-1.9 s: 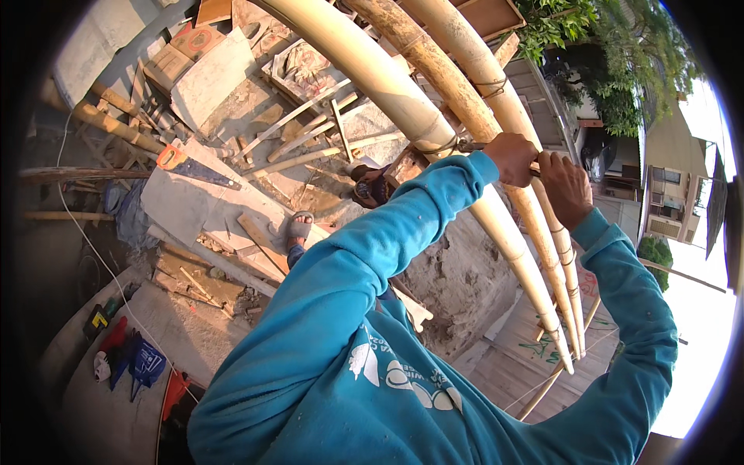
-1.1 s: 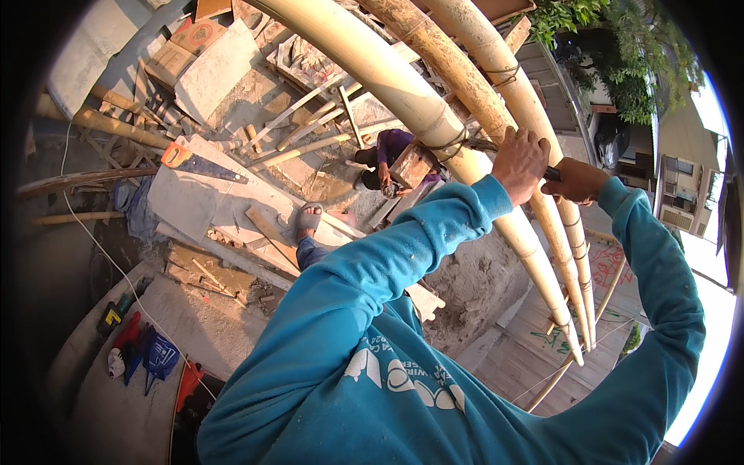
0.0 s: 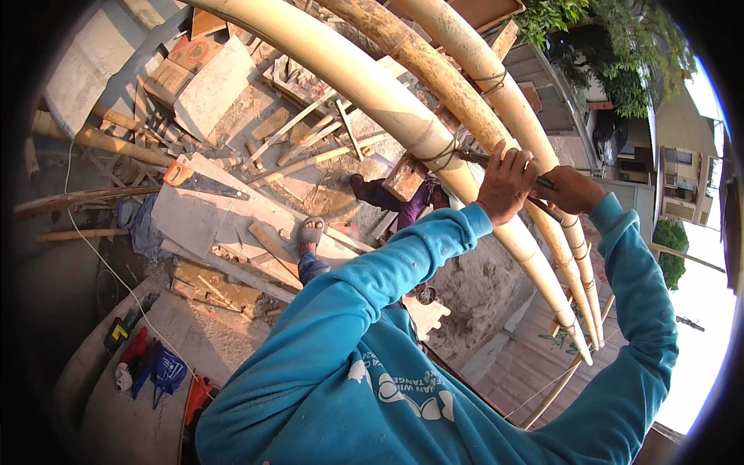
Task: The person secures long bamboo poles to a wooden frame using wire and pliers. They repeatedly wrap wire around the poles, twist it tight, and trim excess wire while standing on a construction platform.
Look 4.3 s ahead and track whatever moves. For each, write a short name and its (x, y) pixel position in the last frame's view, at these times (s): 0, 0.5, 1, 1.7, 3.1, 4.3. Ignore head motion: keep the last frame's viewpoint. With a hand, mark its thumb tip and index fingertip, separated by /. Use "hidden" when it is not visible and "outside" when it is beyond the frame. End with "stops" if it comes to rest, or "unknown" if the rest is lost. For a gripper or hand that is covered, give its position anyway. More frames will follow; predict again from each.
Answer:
metal pincer pliers: (509, 172) (505, 160) (506, 146) (503, 167) (507, 159) (499, 161)
left hand: (533, 182)/(532, 166) (524, 165)/(525, 162) (525, 150)/(526, 138) (535, 189)/(532, 169) (530, 183)/(530, 169) (516, 186)/(513, 181)
right hand: (530, 190)/(545, 200) (532, 183)/(544, 167) (543, 140)/(540, 126) (534, 212)/(542, 212) (541, 197)/(550, 193) (536, 194)/(547, 186)

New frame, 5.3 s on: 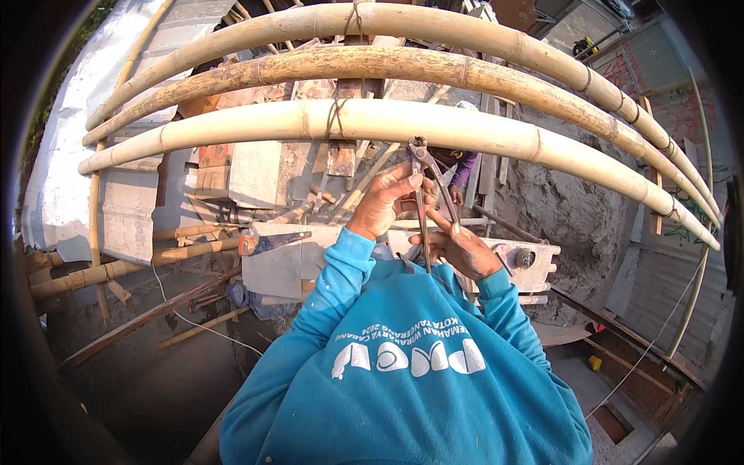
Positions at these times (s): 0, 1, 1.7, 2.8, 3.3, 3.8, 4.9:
metal pincer pliers: (428, 192) (575, 159) (502, 103) (526, 120) (526, 120) (526, 120) (442, 112)
short piece of tie wire: hidden (409, 183) (374, 190) (423, 186) (416, 209) (405, 233) (309, 193)
left hand: (413, 176)/(423, 170) (419, 183)/(405, 162) (376, 187)/(372, 183) (437, 192)/(433, 178) (409, 213)/(410, 208) (402, 231)/(400, 220) (305, 192)/(314, 181)
right hand: (457, 227)/(425, 214) (521, 200)/(571, 160) (501, 133)/(510, 118) (460, 204)/(453, 205) (443, 213)/(442, 210) (426, 233)/(418, 226) (439, 134)/(444, 115)

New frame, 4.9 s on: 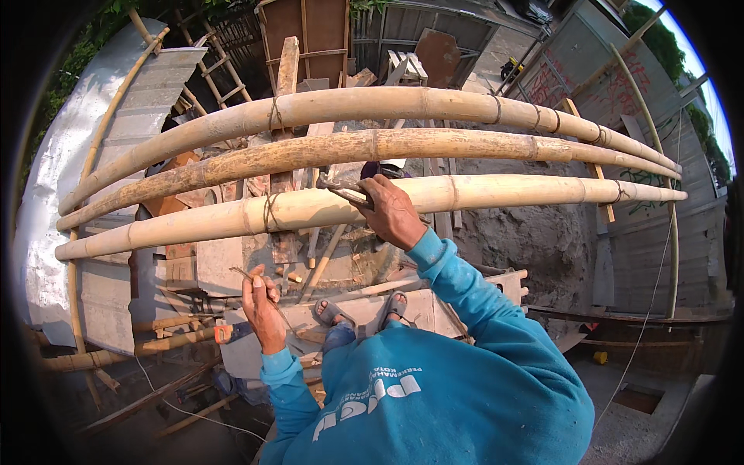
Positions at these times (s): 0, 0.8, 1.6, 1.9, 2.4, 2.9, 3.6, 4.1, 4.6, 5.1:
metal pincer pliers: (349, 193) (262, 363) (279, 346) (278, 325) (289, 331) (286, 353) (301, 345) (296, 334) (280, 352) (290, 328)
mottled brown bamboo pole: (337, 148) (309, 150) (386, 144) (396, 150) (394, 148) (333, 155) (333, 155) (399, 155) (389, 156) (383, 152)
short bamboo pole: (628, 160) (628, 160) (628, 160) (628, 160) (628, 160) (621, 154) (617, 155) stops
left hand: (254, 283)/(261, 271) (240, 349)/(255, 344) (233, 345)/(240, 343) (232, 318)/(236, 311) (244, 324)/(248, 320) (254, 349)/(259, 347) (271, 343)/(282, 344) (255, 333)/(255, 336) (241, 346)/(240, 345) (253, 323)/(247, 324)
right hand: (360, 208)/(361, 189) (384, 162)/(378, 118) (446, 155)/(441, 126) (462, 163)/(459, 134) (452, 161)/(452, 132) (555, 135)/(557, 132) (562, 135)/(567, 131) (485, 171)/(493, 130) (488, 167)/(485, 136) (474, 172)/(472, 130)

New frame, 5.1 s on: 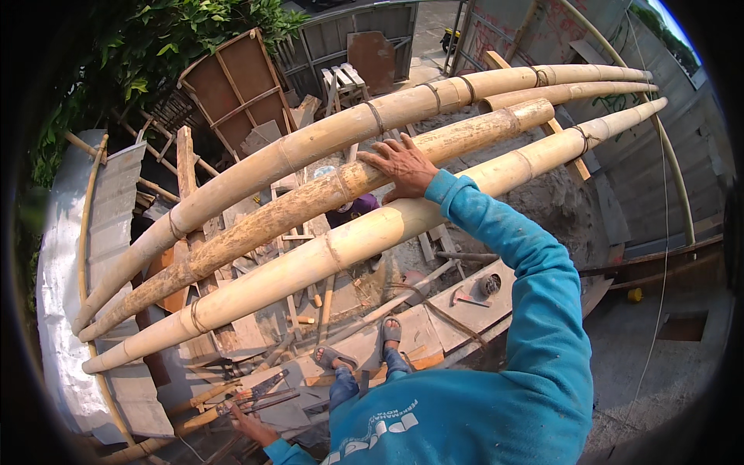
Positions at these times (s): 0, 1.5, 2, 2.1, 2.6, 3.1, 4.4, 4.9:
metal pincer pliers: (256, 402) (264, 428) (268, 439) (266, 438) (245, 426) (199, 346) (170, 266) (167, 268)
mottled brown bamboo pole: (302, 205) (230, 248) (232, 242) (231, 243) (226, 207) stops
left hand: (227, 403)/(229, 401) (241, 439)/(250, 431) (247, 450)/(255, 442) (248, 451)/(257, 443) (229, 428)/(236, 418) (207, 402)/(220, 402) (246, 452)/(256, 447) (260, 462)/(267, 457)
right hand: (385, 199)/(362, 156) (193, 233)/(179, 193) (214, 249)/(204, 219) (215, 255)/(205, 225) (274, 420)/(232, 408) (212, 368)/(215, 363) (184, 285)/(169, 253) (181, 286)/(165, 254)

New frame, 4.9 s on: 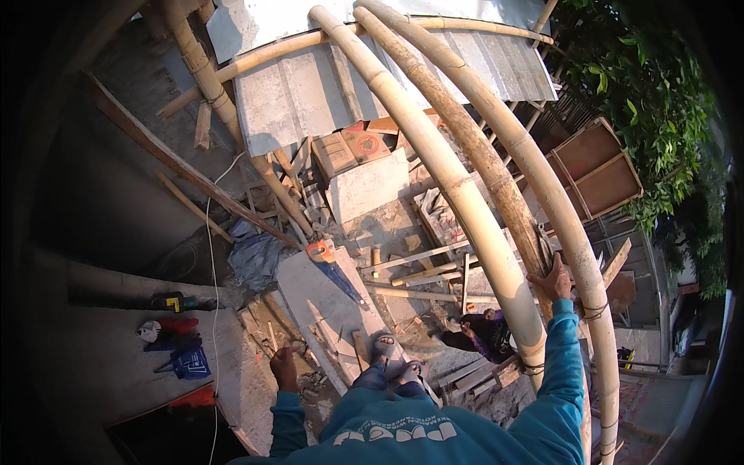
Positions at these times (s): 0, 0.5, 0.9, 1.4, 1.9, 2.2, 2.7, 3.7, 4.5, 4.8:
metal pincer pliers: (546, 256) (541, 253) (547, 328) (471, 389) (436, 357) (417, 284) (542, 263) (518, 240) stops
mottled brown bamboo pole: (517, 221) (517, 221) (517, 221) (517, 221) (517, 221) (517, 221) (517, 221) (525, 265) (525, 278) (528, 282)
left hand: (286, 342)/(296, 347) (310, 325)/(317, 332) (316, 366)/(320, 360) (328, 388)/(337, 376) (441, 347)/(450, 325) (395, 282)/(399, 255) (409, 139)/(407, 121) (443, 144)/(471, 131) (459, 145)/(460, 133) (470, 169)/(472, 165)
right hand: (530, 277)/(557, 253) (538, 261)/(552, 248) (531, 340)/(540, 328) (461, 401)/(460, 393) (431, 364)/(430, 343) (407, 288)/(410, 292) (526, 256)/(530, 271) (503, 244)/(516, 256) stops

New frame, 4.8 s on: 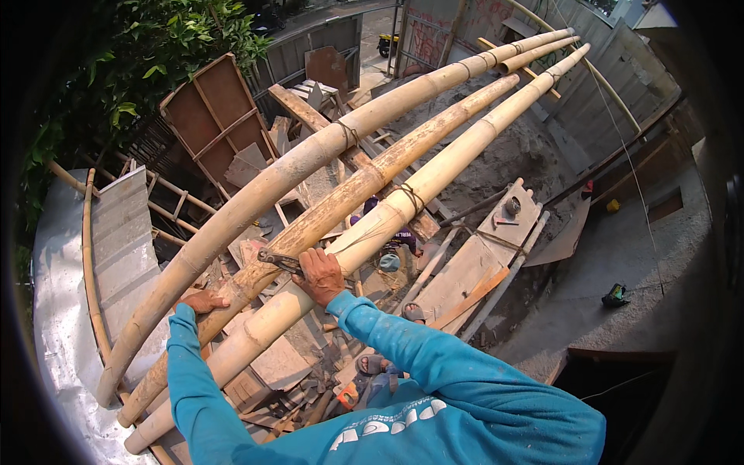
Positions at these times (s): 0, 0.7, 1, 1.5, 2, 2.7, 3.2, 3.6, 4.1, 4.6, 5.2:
metal pincer pliers: (286, 263) (284, 265) (284, 267) (285, 264) (286, 266) (293, 258) (290, 256) (292, 251) (329, 302) (364, 238) (327, 245)
mottled brown bamboo pole: (325, 214) (324, 220) (324, 218) (327, 215) (327, 213) (307, 227) (296, 231) (299, 210) stops
short piece of tie wire: (358, 238) (359, 241) (356, 244) (358, 242) (356, 244) (358, 241) (357, 240) (354, 241) (275, 327) (297, 404) (337, 343)
left hand: (231, 310)/(225, 300) (235, 316)/(209, 297) (230, 317)/(206, 298) (235, 313)/(209, 288) (236, 311)/(213, 287) (246, 308)/(217, 277) (242, 295)/(216, 277) (287, 290)/(278, 285) (287, 325)/(294, 316) (285, 399)/(284, 393) (342, 338)/(344, 337)
right hand: (296, 277)/(304, 265) (295, 279)/(302, 266) (295, 281)/(303, 267) (295, 281)/(303, 265) (297, 280)/(305, 265) (299, 276)/(308, 262) (298, 272)/(307, 260) (299, 266)/(308, 257) (323, 316)/(323, 306) (354, 236)/(354, 241) (337, 242)/(330, 231)

